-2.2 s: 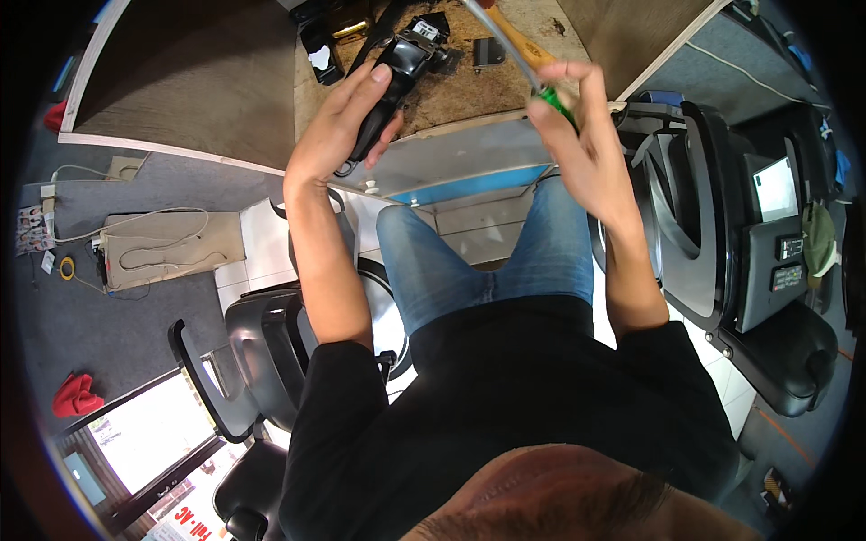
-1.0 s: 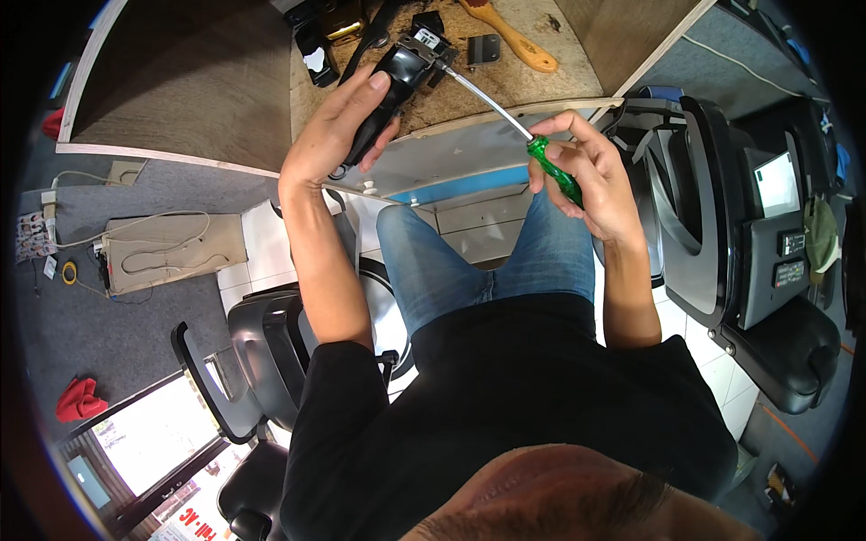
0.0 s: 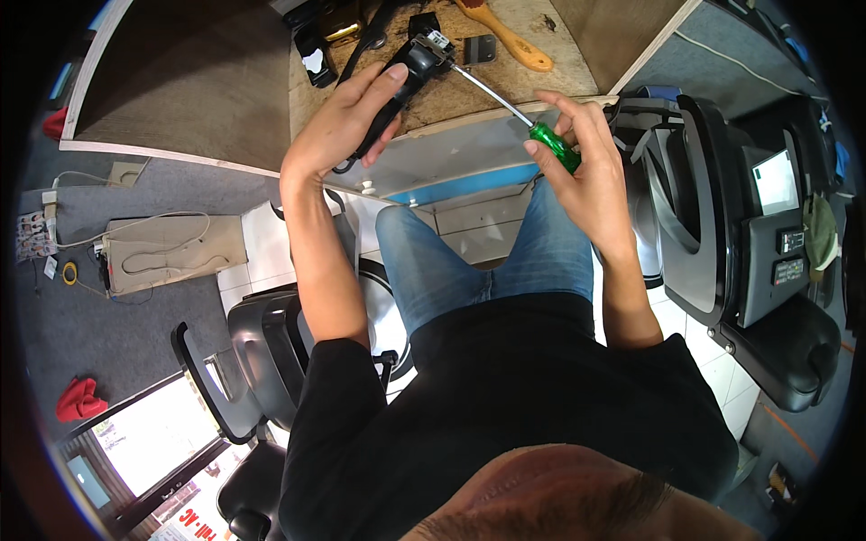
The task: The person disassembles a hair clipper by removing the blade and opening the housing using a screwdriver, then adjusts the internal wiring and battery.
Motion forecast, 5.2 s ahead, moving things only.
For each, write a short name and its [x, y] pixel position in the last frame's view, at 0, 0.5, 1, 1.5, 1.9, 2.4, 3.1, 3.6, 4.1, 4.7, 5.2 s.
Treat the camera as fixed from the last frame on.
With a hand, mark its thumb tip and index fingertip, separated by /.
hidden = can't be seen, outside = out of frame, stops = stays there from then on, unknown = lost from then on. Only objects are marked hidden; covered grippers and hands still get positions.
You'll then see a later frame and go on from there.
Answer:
green-handled screwdriver: [528, 123] [530, 123] [487, 45] [455, 43] [444, 60] [449, 53] [453, 44] [446, 57] [443, 73] [448, 54] [443, 57]
small white plastic blade guide: [438, 39] [432, 34] [423, 33] stops
metal blade bracket: [433, 49] [425, 45] [416, 44] [415, 42] [417, 41] [416, 42] [416, 43] [419, 44] [422, 45] [417, 43] [413, 40]
left hand: [403, 69]/[400, 100] [401, 66]/[400, 99] [391, 63]/[400, 97] stops
right hand: [539, 144]/[547, 95] [537, 147]/[537, 100] [467, 67]/[488, 61] [438, 66]/[454, 50] [443, 71]/[458, 55] [445, 67]/[457, 56] [447, 65]/[465, 56] [449, 74]/[463, 55] [442, 85]/[462, 62] [449, 72]/[461, 63] [448, 76]/[460, 58]

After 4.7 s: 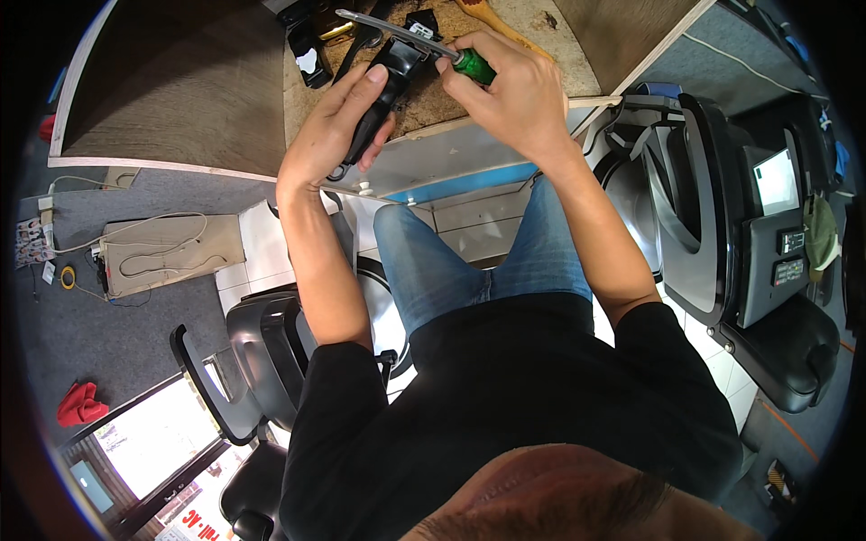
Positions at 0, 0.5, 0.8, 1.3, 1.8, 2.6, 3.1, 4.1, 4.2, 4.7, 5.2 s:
green-handled screwdriver: [447, 53] [441, 56] [471, 37] [536, 123] [522, 122] [523, 114] [523, 123] [444, 49] [443, 46] [442, 59] [451, 46]
black plastic taper lever: hidden hidden [433, 54] [437, 61] [436, 60] [438, 57] [452, 56] hidden hidden hidden hidden
left hand: [382, 68]/[394, 95] [383, 67]/[395, 94] [376, 65]/[395, 86] [373, 70]/[394, 90] [373, 71]/[392, 93] [375, 71]/[391, 92] [383, 69]/[393, 97] [369, 69]/[396, 78] [368, 67]/[396, 75] [371, 70]/[392, 85] unknown
right hand: [447, 72]/[459, 61] [446, 75]/[459, 57] [467, 66]/[479, 37] [545, 145]/[552, 126] [533, 142]/[538, 123] [530, 135]/[542, 111] [532, 148]/[546, 127] [437, 60]/[461, 53] [427, 62]/[452, 51] [429, 70]/[442, 47] [419, 69]/[440, 68]

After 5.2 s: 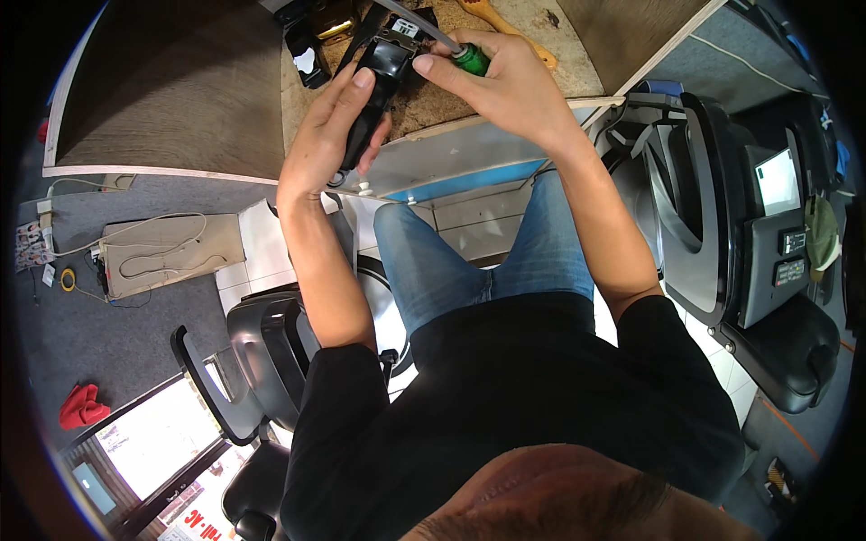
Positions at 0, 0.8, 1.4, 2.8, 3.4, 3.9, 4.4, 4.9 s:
black hair clipper: [376, 95] [379, 95] [351, 87] [389, 65] [376, 61] [360, 75] [366, 72] [369, 59]
green-handled screwdriver: [451, 45] [432, 65] [441, 38] [450, 29] [462, 23] [507, 9] [481, 21] [486, 21]
small white plastic blade guide: [407, 28] [411, 29] [362, 15] hidden [405, 10] [379, 11] [391, 19] [416, 25]
metal blade bracket: hidden [410, 44] [433, 48] hidden [437, 60] stops
right hand: [419, 69]/[440, 67] [433, 82]/[451, 57] [439, 63]/[465, 52] [432, 54]/[454, 34] [451, 44]/[462, 41] [459, 8]/[472, 23] [428, 35]/[433, 32] [433, 32]/[441, 16]

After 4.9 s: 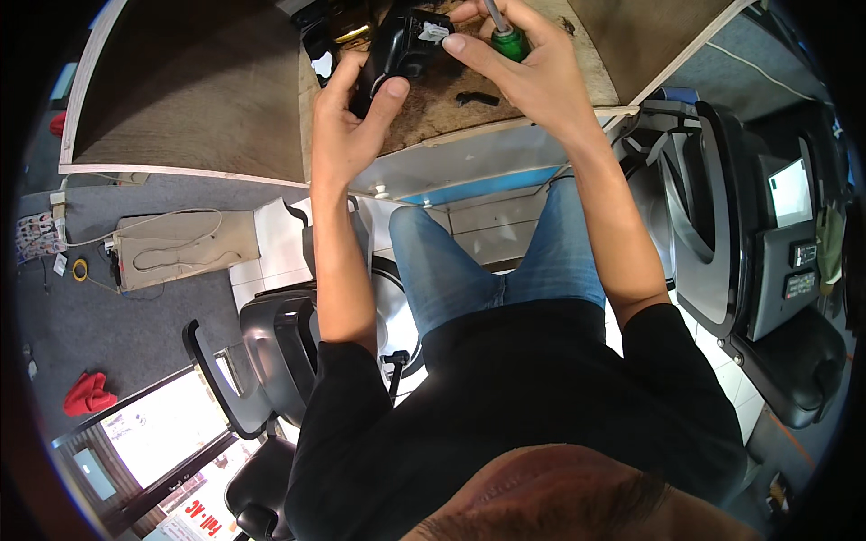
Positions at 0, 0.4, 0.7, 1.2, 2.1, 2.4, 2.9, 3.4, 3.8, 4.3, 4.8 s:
black hair clipper: [387, 65] [388, 69] [391, 70] [391, 69] [389, 68] [386, 65] [385, 64] [384, 61] [349, 69] [329, 72] [349, 69]
green-handled screwdriver: [502, 30] [498, 40] [497, 39] [509, 38] [504, 39] [500, 44] [489, 50] [537, 41] [476, 33] [439, 60] [469, 33]
small white plastic blade guide: [433, 32] [437, 39] [442, 39] [444, 40] [440, 37] [436, 42] [435, 45] [469, 23] [446, 40] [434, 75] [434, 82]
left hand: [406, 79]/[393, 71] [408, 85]/[396, 79] [411, 87]/[398, 79] [411, 89]/[399, 81] [410, 86]/[399, 78] [410, 82]/[400, 78] [408, 82]/[400, 77] [405, 80]/[399, 79] [322, 51]/[359, 63] [297, 56]/[346, 64] [327, 60]/[356, 62]
right hand: [450, 40]/[458, 24] [450, 57]/[456, 33] [449, 53]/[454, 31] [454, 51]/[452, 34] [458, 47]/[460, 28] [452, 59]/[456, 39] [444, 67]/[456, 39] [469, 42]/[469, 30] [450, 53]/[464, 42] [443, 82]/[457, 68] [448, 57]/[457, 43]

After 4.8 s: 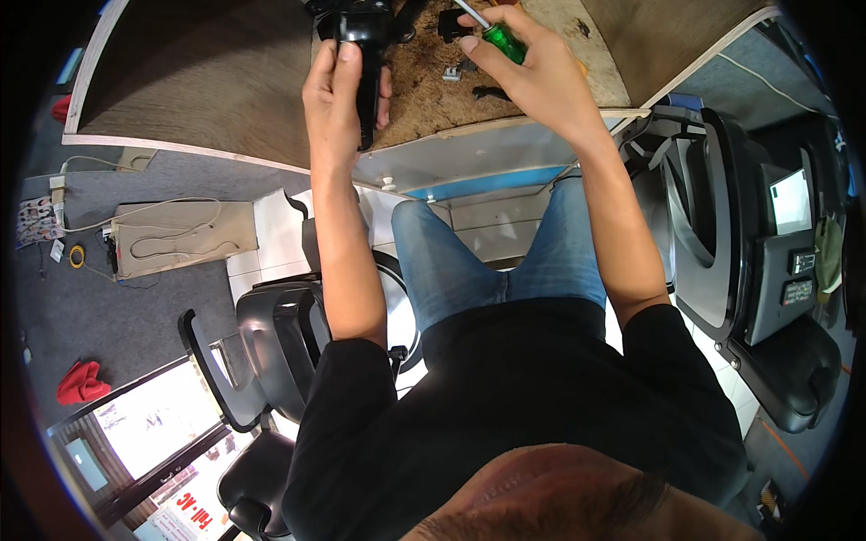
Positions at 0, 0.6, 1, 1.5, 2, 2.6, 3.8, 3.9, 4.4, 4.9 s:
black hair clipper: [365, 57] [407, 64] [415, 67] stops
green-handled screwdriver: [487, 28] [508, 33] [508, 33] [507, 32] [507, 32] [507, 32] [506, 41] stops
left hand: [344, 46]/[372, 50] [412, 80]/[407, 79] [417, 83]/[417, 82] [417, 84]/[418, 87] unknown
right hand: [466, 51]/[474, 38] [472, 44]/[467, 30] [469, 57]/[461, 34] [471, 56]/[461, 34] [471, 55]/[462, 31] [471, 56]/[463, 33] [474, 70]/[462, 38] stops

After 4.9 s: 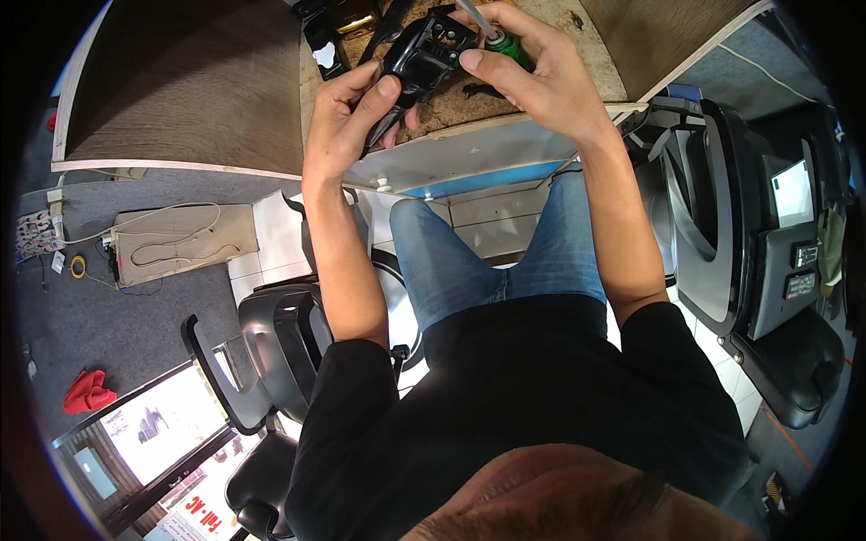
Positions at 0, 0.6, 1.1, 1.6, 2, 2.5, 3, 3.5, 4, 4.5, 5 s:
green-handled screwdriver: [491, 34] [488, 33] [489, 33] [494, 34] [517, 38] [520, 34] [516, 29] [525, 31] [543, 45] stops
right hand: [461, 65]/[451, 36] [456, 59]/[450, 29] [452, 57]/[452, 36] [457, 62]/[446, 32] [468, 65]/[448, 33] [475, 60]/[461, 28] [482, 56]/[466, 26] [483, 53]/[472, 25] [479, 62]/[471, 32] [478, 70]/[475, 38] [480, 68]/[476, 37]

